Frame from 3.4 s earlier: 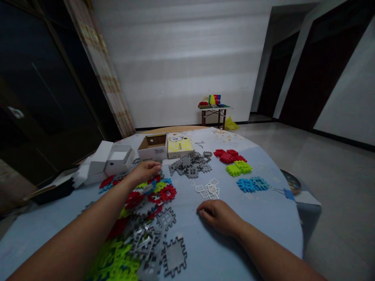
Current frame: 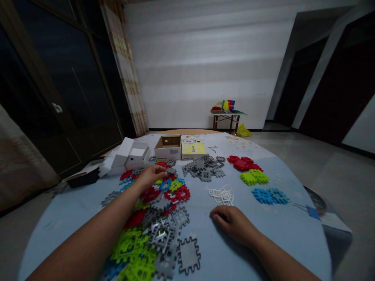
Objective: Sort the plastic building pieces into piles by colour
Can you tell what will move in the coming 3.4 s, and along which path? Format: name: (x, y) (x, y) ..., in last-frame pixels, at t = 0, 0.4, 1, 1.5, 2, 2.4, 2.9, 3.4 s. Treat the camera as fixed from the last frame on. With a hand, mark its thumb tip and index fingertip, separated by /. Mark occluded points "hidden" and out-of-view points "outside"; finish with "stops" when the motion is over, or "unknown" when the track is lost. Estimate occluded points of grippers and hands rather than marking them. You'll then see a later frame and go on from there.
small white square frame piece: hidden hidden (151, 172) (206, 195) stops
left hand: (169, 174)/(167, 173) (144, 185)/(148, 181) (154, 172)/(152, 173) (200, 178)/(198, 175) (159, 183)/(161, 180) (159, 181)/(159, 176) (155, 188)/(155, 183) (156, 187)/(154, 176)

